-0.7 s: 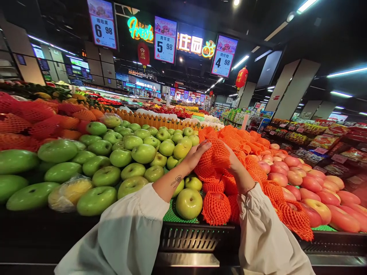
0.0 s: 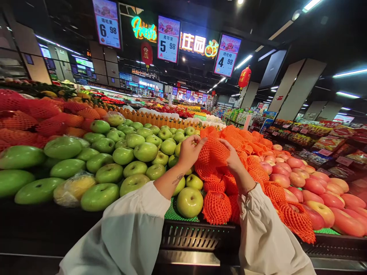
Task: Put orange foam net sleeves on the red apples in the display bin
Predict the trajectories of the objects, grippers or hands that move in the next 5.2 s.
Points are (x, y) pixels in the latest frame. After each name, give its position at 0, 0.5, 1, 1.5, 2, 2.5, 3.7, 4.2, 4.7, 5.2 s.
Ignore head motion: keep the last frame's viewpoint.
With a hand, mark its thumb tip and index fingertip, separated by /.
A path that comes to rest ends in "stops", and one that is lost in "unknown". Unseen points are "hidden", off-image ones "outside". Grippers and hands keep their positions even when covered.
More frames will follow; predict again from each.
red apple: (210, 154) (223, 146) (223, 146) (218, 150) (217, 152) (215, 149) (195, 130) (197, 133) (196, 133) (213, 151)
orange foam net sleeve: (212, 154) (222, 144) (223, 144) (218, 149) (217, 152) (215, 149) (195, 133) (197, 135) (196, 135) (213, 151)
apple wrapped in orange net: hidden hidden hidden hidden hidden hidden (233, 142) (243, 152) (251, 161) (259, 169)
left hand: (208, 138)/(202, 143) (214, 145)/(207, 139) (206, 150)/(209, 136) (202, 149)/(214, 140) (202, 145)/(207, 144) (214, 160)/(215, 135) (204, 141)/(187, 125) (207, 143)/(190, 126) (205, 144)/(189, 130) (213, 164)/(212, 138)
right hand: (213, 157)/(215, 141) (226, 144)/(223, 142) (229, 147)/(223, 144) (223, 150)/(223, 140) (219, 153)/(220, 139) (226, 143)/(219, 139) (224, 144)/(238, 138) unknown

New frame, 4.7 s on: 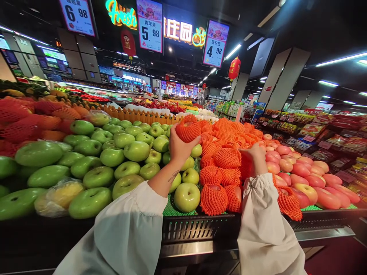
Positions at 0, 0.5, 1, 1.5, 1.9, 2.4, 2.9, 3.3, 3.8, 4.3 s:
red apple: (188, 128) (207, 145) (251, 135) (227, 140) (223, 138) (222, 142) stops
orange foam net sleeve: (188, 130) (207, 145) (251, 135) (227, 140) (223, 138) (222, 142) stops
apple wrapped in orange net: (244, 152) (252, 158) stops
left hand: (199, 139)/(180, 125) (207, 157)/(205, 132) (207, 150)/(205, 132) (207, 151)/(207, 137) (207, 151)/(207, 138) (208, 152)/(207, 141) (208, 165)/(206, 158) (203, 175)/(202, 170) (204, 177)/(201, 173) (200, 187)/(208, 177)

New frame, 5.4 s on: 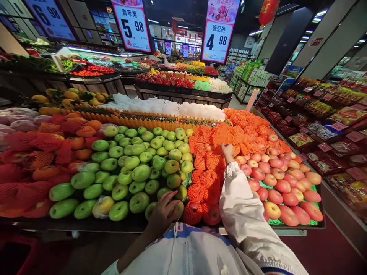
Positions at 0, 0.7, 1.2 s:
orange foam net sleeve: hidden (175, 183) (169, 195)
left hand: (175, 206)/(180, 202) (176, 188)/(170, 178) (166, 193)/(166, 191)
right hand: (219, 143)/(218, 146) (207, 145)/(209, 145) (204, 143)/(207, 143)

